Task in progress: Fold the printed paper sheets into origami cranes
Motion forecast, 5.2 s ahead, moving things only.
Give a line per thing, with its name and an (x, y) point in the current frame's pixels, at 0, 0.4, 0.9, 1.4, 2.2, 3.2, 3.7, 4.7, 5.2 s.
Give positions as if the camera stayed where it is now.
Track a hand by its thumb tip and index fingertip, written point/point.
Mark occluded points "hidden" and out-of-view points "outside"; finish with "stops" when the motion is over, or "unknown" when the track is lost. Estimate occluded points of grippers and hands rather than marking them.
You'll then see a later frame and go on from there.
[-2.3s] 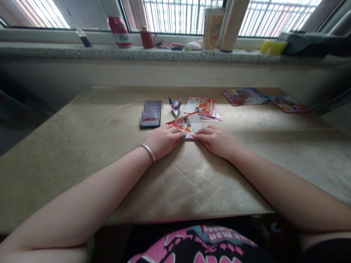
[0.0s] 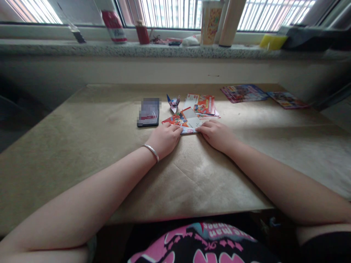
left hand: (180, 135)/(183, 131) (182, 137)/(181, 132) (185, 140)/(183, 133) (188, 141)/(186, 130) (188, 141)/(186, 131) (190, 143)/(192, 129) (191, 143)/(194, 131) (191, 144)/(192, 132) (190, 142)/(194, 130)

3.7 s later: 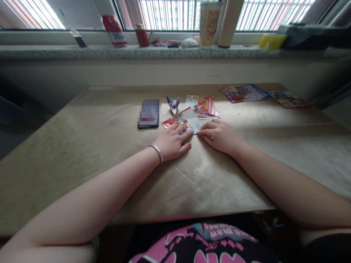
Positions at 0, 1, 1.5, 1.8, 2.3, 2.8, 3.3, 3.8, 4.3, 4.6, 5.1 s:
right hand: (202, 135)/(198, 135) (204, 134)/(198, 134) (204, 132)/(198, 132) (203, 135)/(198, 134) (204, 135)/(199, 135) (205, 134)/(200, 134) (212, 134)/(207, 134) (218, 132)/(212, 134) (207, 135)/(201, 136) (204, 136)/(199, 135) (203, 137)/(197, 136)

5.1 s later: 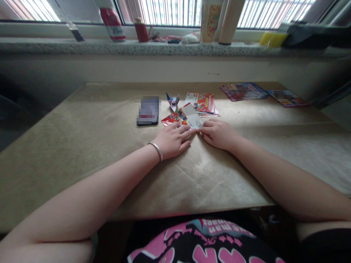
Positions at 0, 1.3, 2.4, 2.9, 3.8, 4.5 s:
left hand: (192, 142)/(196, 130) (175, 138)/(171, 141) (181, 131)/(179, 134) (189, 137)/(186, 137) (176, 124)/(173, 125) (179, 127)/(177, 127)
right hand: (203, 134)/(197, 133) (202, 134)/(198, 134) (198, 132)/(196, 132) (196, 136)/(195, 138) (213, 125)/(211, 126) (206, 126)/(205, 127)

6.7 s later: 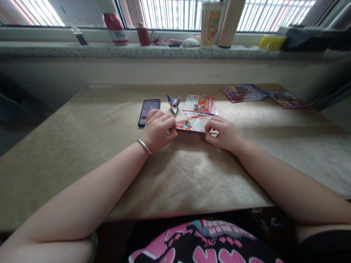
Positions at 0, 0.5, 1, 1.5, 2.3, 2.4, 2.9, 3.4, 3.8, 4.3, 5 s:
colorful printed paper sheet, partly folded: (192, 125) (192, 127) (194, 131) (193, 133) (190, 130) (190, 130) (190, 132) (193, 132) (195, 129) (201, 130) (202, 130)
left hand: (173, 128)/(173, 130) (171, 122)/(172, 124) (183, 140)/(191, 138) (179, 137)/(187, 141) (185, 136)/(179, 132) (186, 137)/(181, 131) (186, 145)/(188, 132) (185, 141)/(190, 135) (184, 139)/(187, 136) (184, 140)/(193, 131) (186, 143)/(192, 134)
right hand: (209, 133)/(209, 135) (209, 137)/(208, 138) (208, 129)/(203, 126) (210, 126)/(201, 120) (211, 126)/(203, 121) (212, 128)/(200, 120) (205, 132)/(202, 133) (202, 145)/(200, 147) (202, 140)/(202, 141) (206, 127)/(210, 130) (209, 129)/(211, 130)

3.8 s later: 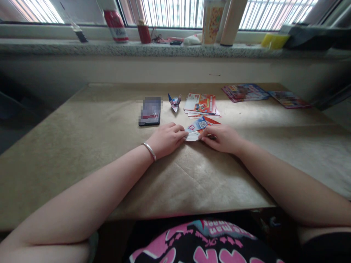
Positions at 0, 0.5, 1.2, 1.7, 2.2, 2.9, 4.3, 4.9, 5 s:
left hand: (185, 138)/(188, 135) (185, 140)/(193, 130) (187, 143)/(193, 133) stops
right hand: (203, 140)/(202, 140) (207, 126)/(211, 130) (210, 129)/(212, 130) (197, 134)/(201, 133) (200, 132)/(206, 134) (205, 132)/(210, 134) (200, 132)/(204, 133) stops

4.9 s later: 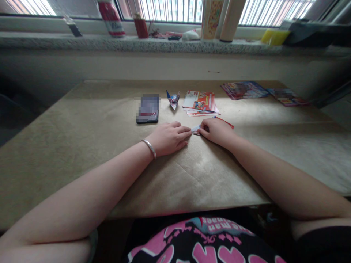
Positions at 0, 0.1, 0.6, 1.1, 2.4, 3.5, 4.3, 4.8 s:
colorful printed paper sheet, partly folded: (197, 130) (197, 130) (197, 130) (196, 130) (199, 128) (199, 126) (198, 123) (200, 122)
left hand: (187, 143)/(192, 134) (187, 143)/(193, 133) (183, 138)/(188, 134) (178, 135)/(184, 135) (189, 141)/(194, 134) (189, 141)/(195, 135) (188, 139)/(192, 134) (188, 140)/(192, 134)
right hand: (199, 130)/(202, 131) (200, 129)/(203, 131) (199, 130)/(203, 131) (199, 130)/(204, 132) (203, 129)/(204, 130) (201, 136)/(198, 138) (205, 131)/(200, 133) (215, 128)/(217, 133)

